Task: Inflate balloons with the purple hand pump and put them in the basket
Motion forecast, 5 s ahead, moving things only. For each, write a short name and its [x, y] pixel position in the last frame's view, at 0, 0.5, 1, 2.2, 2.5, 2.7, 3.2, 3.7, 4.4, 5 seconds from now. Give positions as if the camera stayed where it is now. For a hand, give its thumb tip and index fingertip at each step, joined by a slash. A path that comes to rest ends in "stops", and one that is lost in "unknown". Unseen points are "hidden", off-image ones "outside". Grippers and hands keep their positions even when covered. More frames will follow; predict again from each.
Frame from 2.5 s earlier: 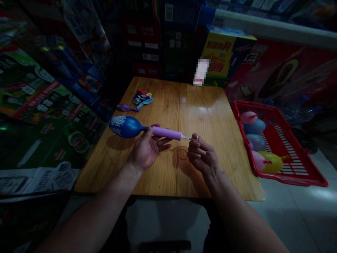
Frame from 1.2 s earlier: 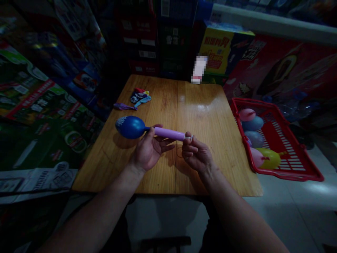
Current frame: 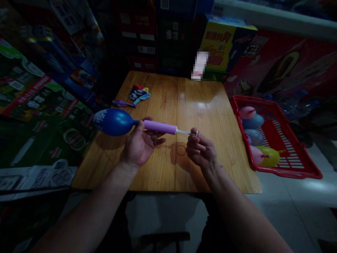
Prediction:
blue patterned balloon: [114, 122] [115, 118] [127, 122] [129, 125] [131, 123] [116, 121] [125, 126] [124, 123] [123, 119] [119, 121]
purple hand pump: [160, 127] [159, 126] [168, 131] [168, 132] [169, 131] [159, 126] [169, 131] [168, 132] [167, 132] [162, 130]
left hand: [144, 121]/[152, 121] [143, 119]/[152, 120] [151, 123]/[159, 123] [154, 125]/[160, 125] [152, 123]/[160, 124] [144, 119]/[154, 120] [153, 123]/[160, 123] [152, 123]/[159, 125] [152, 124]/[160, 124] [145, 121]/[155, 121]
right hand: [192, 134]/[193, 133] [193, 133]/[195, 132] [187, 136]/[188, 134] [187, 135]/[188, 134] [190, 134]/[191, 133] [196, 133]/[197, 132] [188, 136]/[188, 134] [186, 136]/[187, 135] [185, 137]/[186, 136] [190, 135]/[191, 135]

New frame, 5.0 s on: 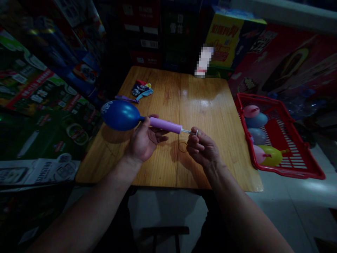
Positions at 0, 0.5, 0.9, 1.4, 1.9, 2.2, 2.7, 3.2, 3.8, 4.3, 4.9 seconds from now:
blue patterned balloon: [121, 115] [112, 113] [125, 114] [128, 115] [110, 112] [124, 115] [128, 115] [117, 116] [114, 111] [121, 111] [121, 114]
purple hand pump: [165, 125] [159, 121] [169, 127] [171, 128] [162, 122] [171, 126] [170, 126] [169, 125] [162, 118] [166, 120] [169, 121]
left hand: [147, 115]/[158, 116] [144, 112]/[154, 114] [155, 118]/[163, 119] [155, 119]/[162, 120] [147, 115]/[156, 116] [156, 119]/[163, 119] [155, 117]/[161, 117] [151, 115]/[157, 116] [149, 111]/[154, 112] [150, 112]/[156, 112] [151, 112]/[159, 113]
right hand: [193, 131]/[194, 131] [197, 131]/[199, 130] [190, 134]/[190, 131] [191, 134]/[191, 131] [195, 132]/[196, 129] [189, 132]/[189, 130] [191, 132]/[190, 130] [194, 130]/[191, 128] [198, 127]/[196, 125] [197, 129]/[195, 126] [198, 127]/[198, 124]

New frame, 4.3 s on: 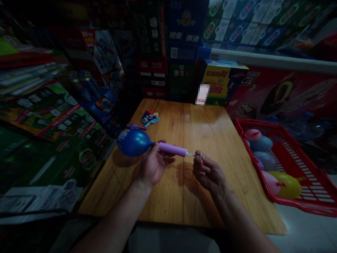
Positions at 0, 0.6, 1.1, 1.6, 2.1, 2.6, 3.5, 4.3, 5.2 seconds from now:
blue patterned balloon: [134, 142] [134, 145] [138, 139] [141, 140] [137, 144] [140, 142] [136, 147] [129, 143] [135, 144]
purple hand pump: [172, 149] [175, 149] [176, 152] [177, 153] [177, 154] [178, 153] [178, 155] [171, 151] [175, 156]
left hand: [158, 142]/[163, 142] [159, 142]/[165, 142] [160, 143]/[166, 143] [161, 144]/[168, 145] [165, 147]/[170, 146] [167, 147]/[171, 147] [161, 148]/[167, 147] [156, 144]/[163, 144] [161, 148]/[167, 148]

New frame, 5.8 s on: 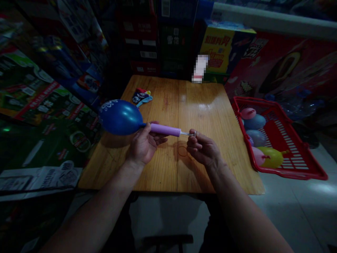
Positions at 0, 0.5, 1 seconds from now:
blue patterned balloon: [121, 117] [118, 118] [97, 118]
purple hand pump: [165, 130] [169, 132] [180, 126]
left hand: [147, 122]/[154, 123] [155, 126]/[161, 126] [132, 118]/[137, 118]
right hand: [193, 133]/[193, 132] [189, 133]/[185, 133] [186, 130]/[187, 138]

